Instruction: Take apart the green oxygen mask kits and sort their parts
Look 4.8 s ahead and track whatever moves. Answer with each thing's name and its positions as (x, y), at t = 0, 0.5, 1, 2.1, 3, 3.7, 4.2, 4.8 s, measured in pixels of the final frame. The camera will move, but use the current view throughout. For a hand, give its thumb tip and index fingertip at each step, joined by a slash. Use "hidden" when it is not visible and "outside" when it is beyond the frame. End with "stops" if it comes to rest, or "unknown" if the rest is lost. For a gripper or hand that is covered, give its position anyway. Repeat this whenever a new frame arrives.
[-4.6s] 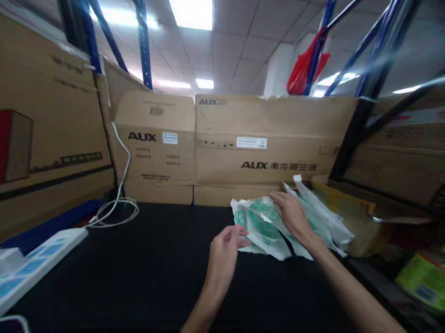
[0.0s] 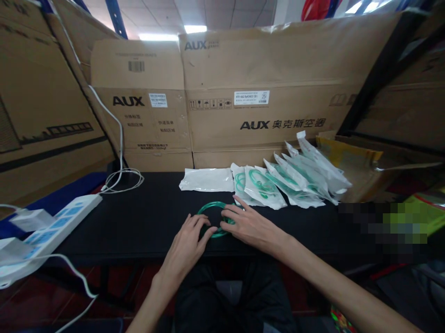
coiled green tubing: (214, 218) (213, 218) (215, 218) (213, 217) (213, 215) (156, 192) (160, 184) (160, 184)
clear green oxygen mask: (228, 220) (228, 224) (229, 223) (232, 225) (249, 230) (244, 231) (243, 238) (245, 252)
green elastic strap: hidden (224, 244) (220, 242) (238, 263) (242, 266) (235, 265) (229, 265) (219, 300)
left hand: (211, 227)/(212, 227) (218, 228)/(222, 226) (220, 223)/(221, 222) (223, 228)/(223, 221) (206, 206)/(203, 202) (151, 187)/(147, 184) (189, 196)/(187, 196) (239, 251)/(240, 257)
right hand: (228, 227)/(221, 227) (222, 230)/(222, 224) (220, 232)/(219, 225) (222, 229)/(221, 222) (239, 214)/(235, 215) (234, 215)/(233, 223) (236, 216)/(234, 223) (241, 251)/(237, 225)

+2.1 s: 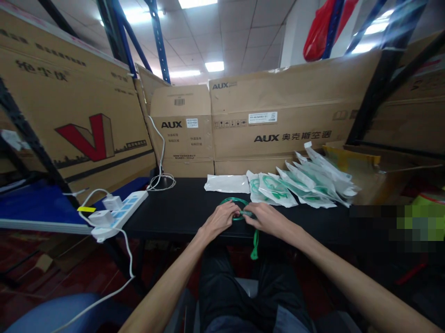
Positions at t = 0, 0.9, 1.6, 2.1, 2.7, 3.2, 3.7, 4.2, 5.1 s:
coiled green tubing: (234, 208) (232, 211) (188, 191) (192, 183) stops
clear green oxygen mask: (249, 215) (263, 219) (259, 220) (258, 223) (260, 229) (267, 248) (274, 255) (284, 247) (286, 246)
green elastic strap: (255, 244) (262, 245) (253, 240) (248, 235) (245, 252) (251, 254) (261, 248) (262, 245) (266, 259)
left hand: (242, 218)/(242, 213) (227, 203)/(224, 201) (185, 187)/(181, 185) (215, 190)/(214, 191) (256, 226)/(256, 233) (260, 245)/(260, 251) (255, 243)/(253, 250) (249, 232)/(247, 245) (263, 271)/(254, 280)
right hand: (241, 217)/(240, 213) (255, 206)/(251, 208) (251, 207)/(250, 214) (252, 205)/(251, 212) (257, 224)/(253, 213) (261, 258)/(255, 238) (270, 262)/(269, 245) (280, 257)/(278, 240) (281, 244)/(281, 233)

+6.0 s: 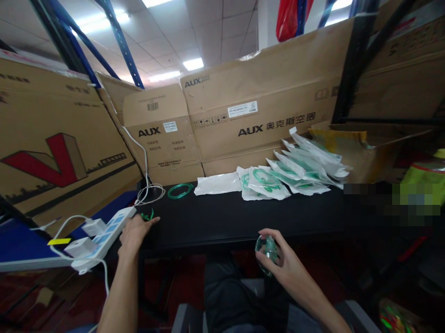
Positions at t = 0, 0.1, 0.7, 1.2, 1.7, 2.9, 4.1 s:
clear green oxygen mask: (268, 253) (263, 256) (257, 251) (254, 256) (255, 262) (257, 259) (259, 273)
small metal nose clip: hidden hidden hidden (247, 254) (248, 260) (248, 249) (249, 265)
left hand: (158, 215)/(145, 219) (161, 215)/(145, 218) (251, 255)/(255, 257) (245, 257)/(248, 258) (246, 258)/(246, 258) (248, 255)/(249, 258) (250, 276)/(252, 256)
right hand: (257, 251)/(259, 236) (257, 251)/(255, 236) (260, 241)/(255, 236) (250, 262)/(243, 245) (251, 260)/(244, 249) (253, 253)/(245, 249) (253, 260)/(249, 262)

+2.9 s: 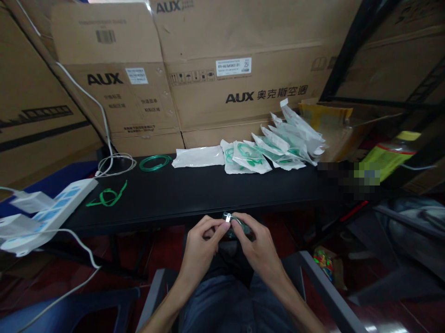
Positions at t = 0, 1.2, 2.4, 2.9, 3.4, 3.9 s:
clear green oxygen mask: (236, 228) (238, 240) (237, 242) (234, 244) (228, 245) (208, 197)
small metal nose clip: (228, 218) (228, 233) (218, 228) (193, 213) hidden hidden
left hand: (228, 224)/(229, 227) (229, 243)/(232, 225) (219, 236)/(221, 218) (185, 215)/(197, 203) (148, 199)/(143, 198) (145, 193)/(143, 184)
right hand: (234, 222)/(225, 219) (233, 228)/(229, 230) (234, 249)/(228, 237) (232, 252)/(226, 239) (226, 254)/(223, 233) (205, 202)/(202, 190)

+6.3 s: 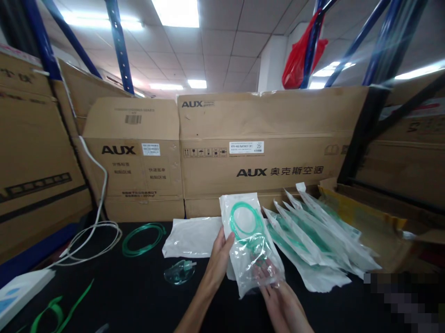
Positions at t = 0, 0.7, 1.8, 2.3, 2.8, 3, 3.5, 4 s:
white plastic pouch: (249, 242) (259, 250) (199, 238) (201, 236) stops
coiled green tubing: (247, 223) (255, 235) hidden hidden (272, 328) outside outside outside
clear green oxygen mask: (257, 254) (274, 268) hidden hidden hidden outside (267, 318) (265, 308)
green elastic strap: hidden hidden hidden hidden hidden outside (279, 332) hidden
left hand: (238, 231)/(239, 225) (251, 257)/(252, 251) (185, 228)/(181, 250) (222, 243)/(220, 234) (259, 296)/(259, 274) outside/(262, 286) (239, 320)/(248, 304) (247, 316)/(249, 305)
right hand: (270, 271)/(265, 259) (277, 256)/(270, 253) unknown

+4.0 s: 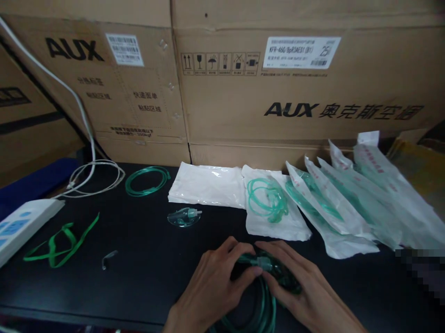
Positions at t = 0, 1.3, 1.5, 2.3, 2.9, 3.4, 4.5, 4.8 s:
coiled green tubing: (250, 301) (253, 310) (236, 297) (142, 183) stops
clear green oxygen mask: (277, 269) (276, 276) (307, 293) (306, 303) (279, 282) (258, 270) (264, 272) (264, 274)
green elastic strap: hidden hidden (314, 314) (311, 325) (275, 305) (249, 289) (247, 279) (244, 277)
left hand: (253, 269)/(256, 259) (244, 271)/(255, 278) (231, 259)/(245, 264) (138, 165)/(130, 164) (204, 217)/(206, 215) (256, 290)/(256, 306) (248, 282)/(253, 271) (247, 275)/(254, 279)
right hand: (265, 272)/(254, 255) (270, 290)/(253, 270) (296, 289)/(290, 271) (306, 283)/(287, 278) (289, 269)/(262, 257) (262, 276)/(256, 256) (260, 275)/(262, 249) (250, 280)/(259, 257)

